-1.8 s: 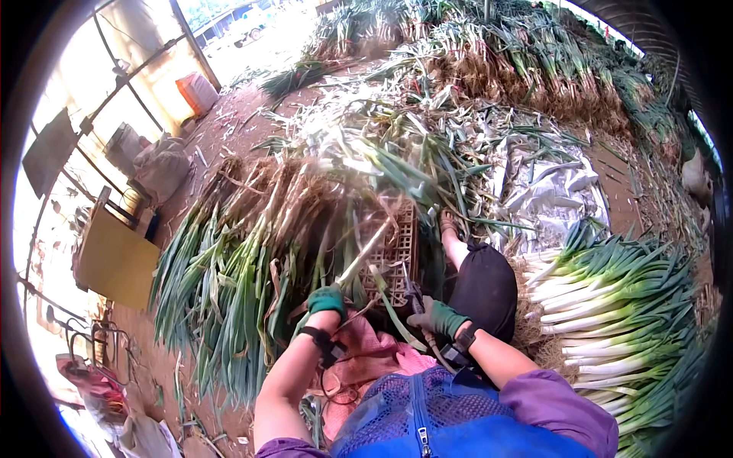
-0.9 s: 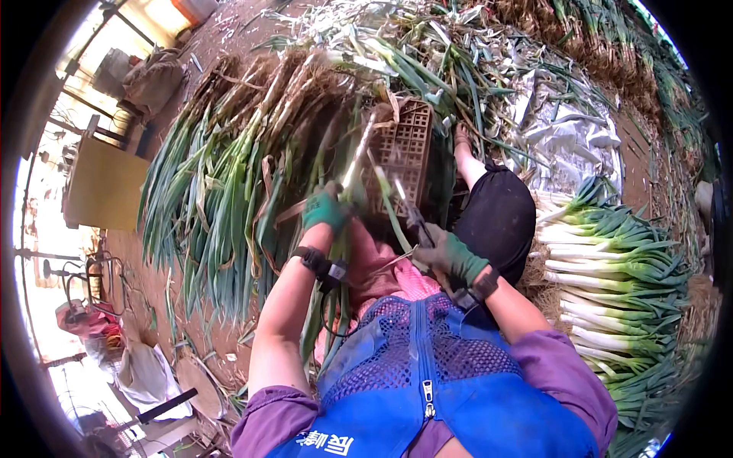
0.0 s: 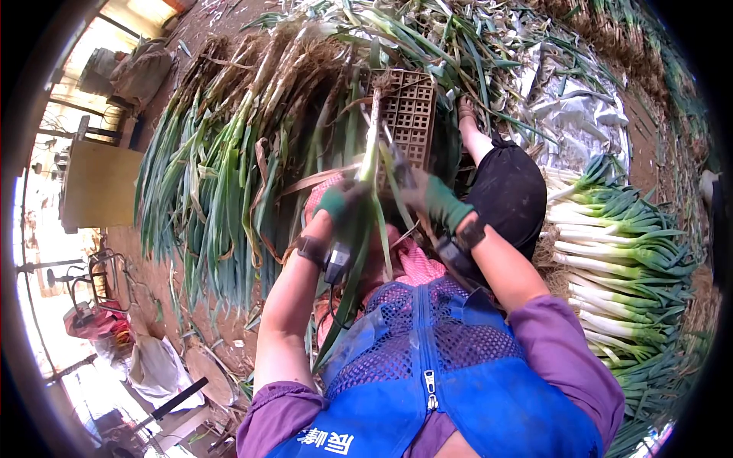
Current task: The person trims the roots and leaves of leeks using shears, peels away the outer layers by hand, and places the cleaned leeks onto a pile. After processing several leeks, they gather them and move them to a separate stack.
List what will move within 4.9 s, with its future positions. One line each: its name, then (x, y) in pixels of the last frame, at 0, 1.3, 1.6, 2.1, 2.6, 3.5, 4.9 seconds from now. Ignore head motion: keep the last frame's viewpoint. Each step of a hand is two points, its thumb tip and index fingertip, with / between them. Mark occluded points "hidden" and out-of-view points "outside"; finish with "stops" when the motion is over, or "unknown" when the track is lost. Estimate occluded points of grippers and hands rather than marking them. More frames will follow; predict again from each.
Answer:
metal trimming tool with hose: (403, 172) (401, 221) (408, 227) (401, 183) (402, 216) (404, 219) (410, 185)
leek with green leaves: (365, 177) (347, 171) (357, 172) (365, 193) (370, 193) (373, 183) (368, 191)
left hand: (370, 186)/(367, 194) (348, 188)/(349, 184) (354, 188)/(362, 184) (357, 198)/(365, 206) (355, 207)/(355, 204) (352, 191)/(347, 202) (376, 207)/(371, 205)
right hand: (401, 193)/(403, 179) (418, 262)/(416, 233) (422, 272)/(417, 242) (406, 209)/(409, 193) (414, 248)/(413, 224) (413, 244)/(418, 225) (413, 209)/(422, 192)

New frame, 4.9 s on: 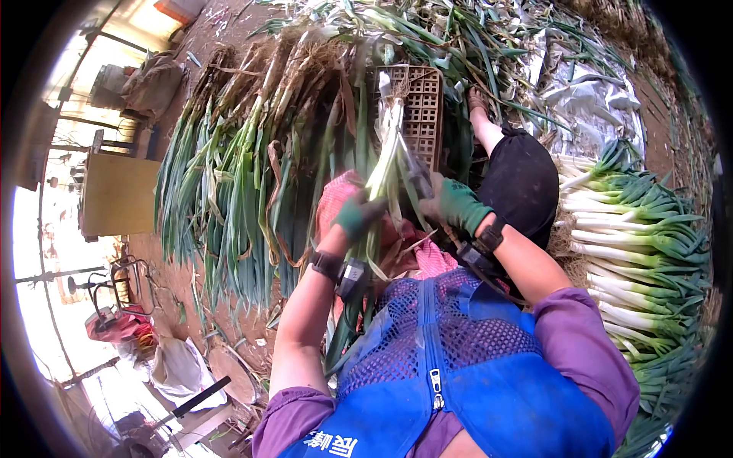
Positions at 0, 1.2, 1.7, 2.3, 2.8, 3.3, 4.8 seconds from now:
metal trimming tool with hose: (418, 177) (433, 181) (417, 178) (418, 178) (416, 176) (427, 194) (424, 228)
leek with green leaves: (377, 185) (366, 157) stops
leek with green leaves: hidden hidden hidden hidden (312, 145) (273, 99) (383, 162)
left hand: (386, 201)/(383, 199) (327, 157)/(316, 155) (330, 161)/(318, 150) (339, 149)/(324, 138) (321, 146)/(315, 139) (285, 110)/(279, 112) (374, 169)/(367, 179)
right hand: (422, 201)/(432, 184) (436, 210)/(450, 200) (424, 210)/(438, 191) (422, 212)/(437, 192) (424, 213)/(435, 194) (427, 228)/(432, 210) (429, 261)/(438, 238)

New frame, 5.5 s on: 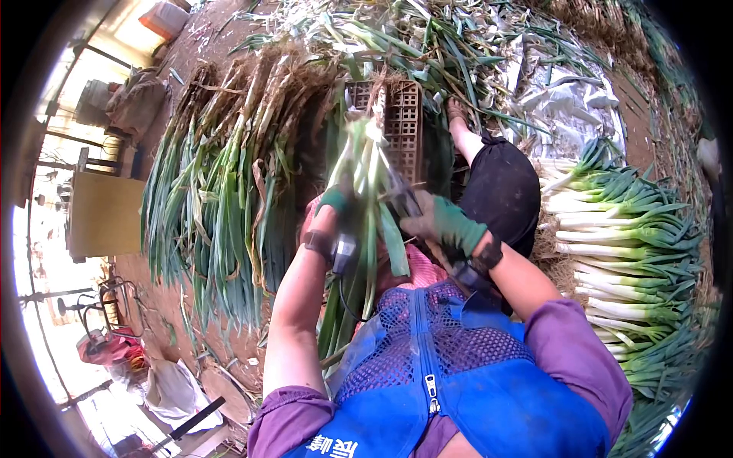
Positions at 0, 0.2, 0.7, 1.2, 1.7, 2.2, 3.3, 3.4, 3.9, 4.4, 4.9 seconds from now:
metal trimming tool with hose: (402, 197) (397, 153) (398, 144) (392, 142) (421, 187) (421, 194) (414, 193) (414, 194) (390, 225) (385, 174) (389, 174)
leek with green leaves: (368, 172) (369, 173) (365, 172) (358, 174) (354, 173) (350, 166) stops
leek with green leaves: hidden hidden hidden hidden hidden (260, 146) (289, 159) (320, 169) (346, 169) (348, 167) (361, 166)
left hand: (351, 165)/(360, 193) (369, 188)/(360, 199) (363, 195)/(361, 207) (348, 193)/(355, 198) (372, 199)/(348, 192) (281, 155)/(269, 152) (287, 173)/(292, 176) (320, 175)/(325, 183) (352, 184)/(350, 188) (348, 185)/(341, 184) (366, 189)/(352, 180)
right hand: (404, 222)/(415, 205) (395, 176)/(406, 172) (398, 168)/(405, 160) (394, 169)/(397, 167) (420, 212)/(426, 212) (416, 219)/(418, 210) (412, 220)/(413, 211) (412, 223)/(411, 216) (402, 265)/(405, 246) (376, 196)/(389, 187) (382, 193)/(395, 190)

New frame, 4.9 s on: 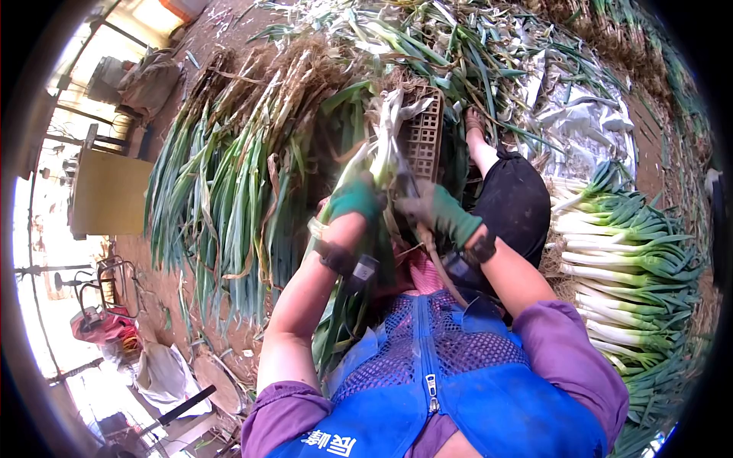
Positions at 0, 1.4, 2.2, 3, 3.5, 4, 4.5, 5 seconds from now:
metal trimming tool with hose: (408, 183) (403, 211) (395, 155) (438, 185) (426, 197) (423, 202) (429, 197) (435, 203)
leek with green leaves: (379, 172) (359, 181) (352, 192) (343, 184) stops
leek with green leaves: hidden hidden hidden (246, 145) (241, 149) (235, 148) (284, 143) (266, 144)
left hand: (383, 196)/(369, 185) (356, 195)/(360, 192) (349, 199)/(359, 197) (248, 153)/(234, 152) (243, 164)/(226, 163) (239, 164)/(227, 160) (278, 169)/(280, 174) (263, 167)/(265, 168)
right hand: (400, 202)/(411, 199) (405, 244)/(413, 235) (386, 172)/(396, 177) (432, 212)/(435, 207) (416, 221)/(420, 207) (416, 227)/(419, 216) (428, 228)/(433, 214) (427, 229)/(441, 216)

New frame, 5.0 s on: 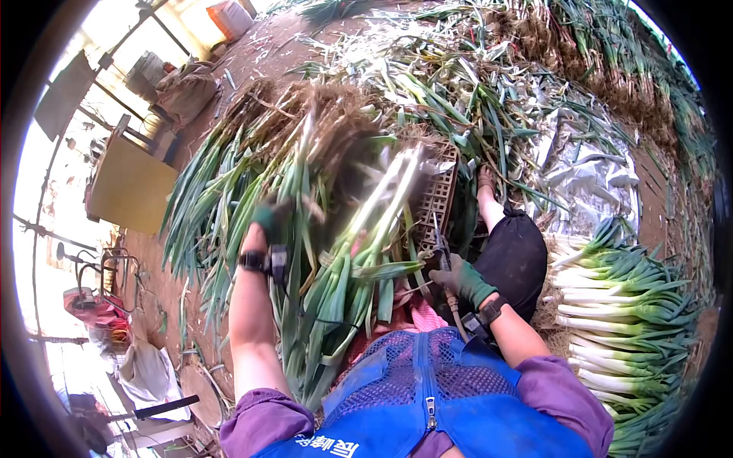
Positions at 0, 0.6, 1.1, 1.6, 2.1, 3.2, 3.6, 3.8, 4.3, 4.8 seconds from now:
metal trimming tool with hose: (442, 252) (417, 245) (381, 256) (379, 249) (379, 250) (387, 214) (382, 256) (374, 258) (374, 222) (376, 178)
leek with green leaves: (297, 177) (318, 197) (349, 198) (347, 204) (350, 203) (356, 210) (349, 203) (349, 203) (351, 215) (351, 213)
left hand: (292, 198)/(292, 199) (305, 231)/(309, 229) (338, 218)/(338, 230) (336, 215)/(333, 228) (346, 214)/(337, 230) (353, 228)/(348, 240) (340, 218)/(342, 231) (338, 218)/(337, 233) (335, 218)/(331, 240) (356, 225)/(344, 220)
right hand: (432, 274)/(446, 264) (415, 284)/(415, 269) (378, 287)/(389, 279) (377, 279)/(382, 266) (376, 277)/(388, 275) (379, 232)/(387, 235) (384, 292)/(394, 292) (379, 295)/(391, 291) (370, 250)/(381, 247) (369, 200)/(380, 203)

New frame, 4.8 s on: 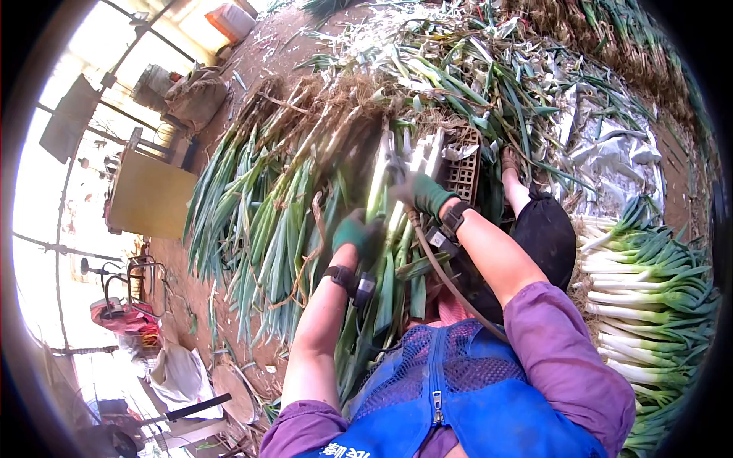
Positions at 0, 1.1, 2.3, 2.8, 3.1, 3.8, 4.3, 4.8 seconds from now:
metal trimming tool with hose: (396, 169) (393, 175) (458, 208) (460, 212) (462, 215) (467, 224) hidden hidden
leek with green leaves: (432, 166) (432, 166) (419, 210) (418, 194) (438, 204) (412, 218) (421, 214) (420, 253)
leek with green leaves: (415, 166) (415, 166) (415, 166) (401, 196) (379, 215) (394, 216) (390, 222) (404, 245)
leek with green leaves: (373, 206) (370, 215) (385, 209) (378, 205) (366, 219) (381, 218) (374, 222) (388, 242)
left hand: (379, 219)/(367, 214) (366, 234)/(372, 238) (406, 220)/(399, 223) (396, 230)/(395, 212) (382, 231)/(381, 221) (404, 235)/(404, 222) (393, 237)/(395, 231) (402, 272)/(416, 253)
right hand: (390, 192)/(403, 195) (390, 197)/(404, 203) (415, 215)/(416, 218) (399, 215)/(393, 206) (423, 209)/(417, 215) (412, 219)/(399, 215) (429, 213)/(419, 203) (484, 159)/(444, 159)

